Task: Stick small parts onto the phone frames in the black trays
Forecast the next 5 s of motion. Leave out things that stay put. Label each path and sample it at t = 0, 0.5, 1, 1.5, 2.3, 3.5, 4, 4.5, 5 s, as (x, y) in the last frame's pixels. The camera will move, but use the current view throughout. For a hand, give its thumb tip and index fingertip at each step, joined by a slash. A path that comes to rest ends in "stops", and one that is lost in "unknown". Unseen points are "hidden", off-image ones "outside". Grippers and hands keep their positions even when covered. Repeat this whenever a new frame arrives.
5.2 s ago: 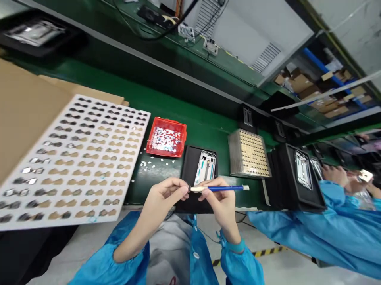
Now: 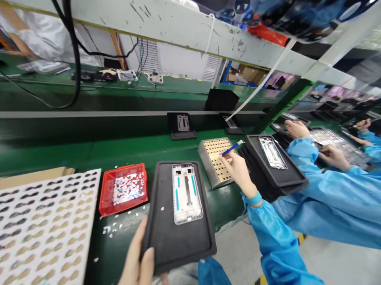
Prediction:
blue pick-up pen with white tip: (231, 148) (215, 194) (210, 228) (208, 201) (212, 194) (229, 196) (231, 201) (233, 207) (235, 209)
black tray with phone frame: (179, 212) (185, 194) stops
left hand: (164, 240)/(150, 212) (172, 224)/(177, 215) (176, 212)/(177, 216) (154, 210)/(163, 212) (174, 206)/(179, 204) (199, 212)/(202, 202) (197, 212)/(202, 200) (197, 201)/(198, 203) (194, 199)/(197, 200)
right hand: (217, 155)/(221, 159) (195, 199)/(196, 196) (185, 218)/(181, 218) (189, 204)/(190, 203) (203, 197)/(200, 197) (214, 199)/(212, 198) (216, 202)/(213, 203) (217, 204)/(216, 203) (218, 204)/(216, 203)

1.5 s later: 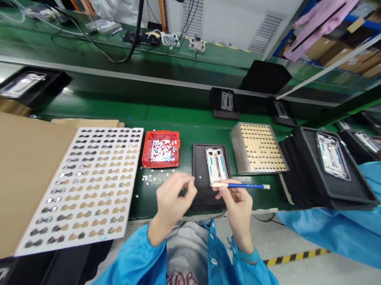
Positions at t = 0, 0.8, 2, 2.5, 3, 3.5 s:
blue pick-up pen with white tip: (239, 186) (240, 181) (260, 189) (261, 194) (260, 200) (261, 203)
left hand: (188, 177)/(194, 181) (203, 179)/(207, 179) (222, 193)/(225, 185) (219, 192)/(226, 183) (221, 183)/(221, 185) (218, 180)/(220, 181)
right hand: (220, 183)/(218, 182) (230, 181)/(225, 180) (241, 186)/(239, 185) (243, 190)/(239, 190) stops

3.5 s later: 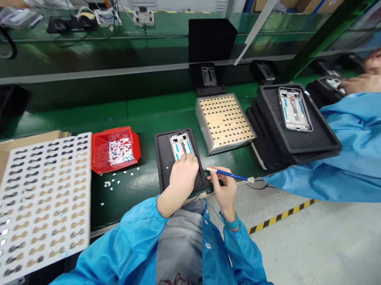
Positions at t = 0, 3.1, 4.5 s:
blue pick-up pen with white tip: (230, 175) (20, 237) (95, 181)
left hand: (188, 164)/(192, 164) (29, 259)/(27, 247) (74, 210)/(90, 204)
right hand: (211, 170)/(210, 168) (13, 269)/(26, 262) (65, 205)/(92, 197)

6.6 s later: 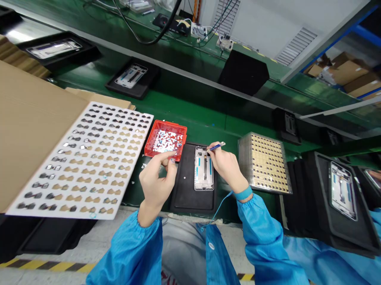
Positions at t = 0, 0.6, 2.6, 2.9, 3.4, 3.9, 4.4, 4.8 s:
blue pick-up pen with white tip: (216, 146) (201, 213) (322, 196) (308, 175) (292, 185) (241, 202) (233, 182) (221, 182)
black tray with phone frame: (132, 77) (132, 77) (208, 186) (203, 184) (203, 172) stops
left hand: (169, 159)/(176, 154) (145, 185)/(165, 165) (183, 202)/(190, 184) (186, 210)/(190, 208) (198, 203)/(201, 204) (208, 187)/(204, 188) (180, 171)/(186, 176) (153, 145)/(166, 148)
right hand: (209, 152)/(209, 148) (192, 220)/(187, 219) (301, 183)/(296, 180) (284, 172)/(283, 169) (265, 179)/(264, 178) (217, 192)/(220, 189) (216, 181)/(218, 180) (210, 184)/(207, 185)

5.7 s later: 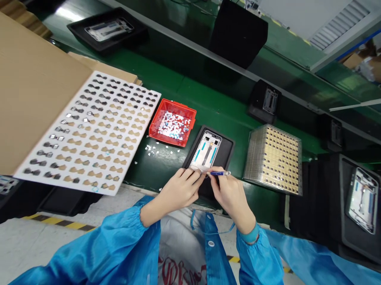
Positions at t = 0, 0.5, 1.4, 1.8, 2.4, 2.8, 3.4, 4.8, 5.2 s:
blue pick-up pen with white tip: (218, 173) (236, 170) (41, 108) (92, 125) (237, 184) (238, 131) (224, 134) (233, 121) (322, 145)
left hand: (195, 186)/(206, 173) (195, 185)/(205, 174) (49, 172)/(65, 160) (54, 168)/(67, 161) (193, 171)/(194, 175) (195, 172)/(197, 176) (195, 173)/(197, 176) (180, 127)/(188, 130) (181, 106)/(185, 113)
right hand: (211, 173)/(207, 173) (218, 170)/(220, 169) (54, 122)/(48, 115) (45, 138)/(77, 136) (213, 174)/(217, 176) (221, 132)/(220, 135) (216, 136)/(214, 137) (216, 125)/(217, 126) (284, 136)/(280, 133)

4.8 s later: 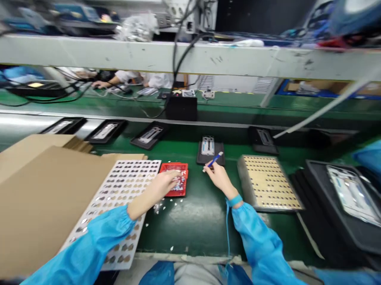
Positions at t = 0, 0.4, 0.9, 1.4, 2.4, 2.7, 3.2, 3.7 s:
blue pick-up pen with white tip: (213, 161) (272, 159) (272, 160) (245, 217) (230, 195) (228, 192) (232, 193) (317, 236)
black tray with phone frame: (149, 135) (149, 135) (149, 135) (149, 135) (149, 135) (149, 135) (169, 134) (210, 188)
left hand: (176, 179)/(182, 179) (172, 166)/(176, 168) (189, 188)/(193, 191) (210, 201)/(207, 206) (169, 174)/(167, 178) (152, 142)/(150, 141) (158, 134)/(155, 132) (190, 205)/(183, 181)
right hand: (203, 168)/(203, 169) (247, 161)/(245, 160) (249, 162)/(251, 161) (218, 207)/(218, 207) (214, 193)/(216, 193) (214, 193)/(215, 194) (218, 192)/(218, 194) (274, 221)/(279, 224)

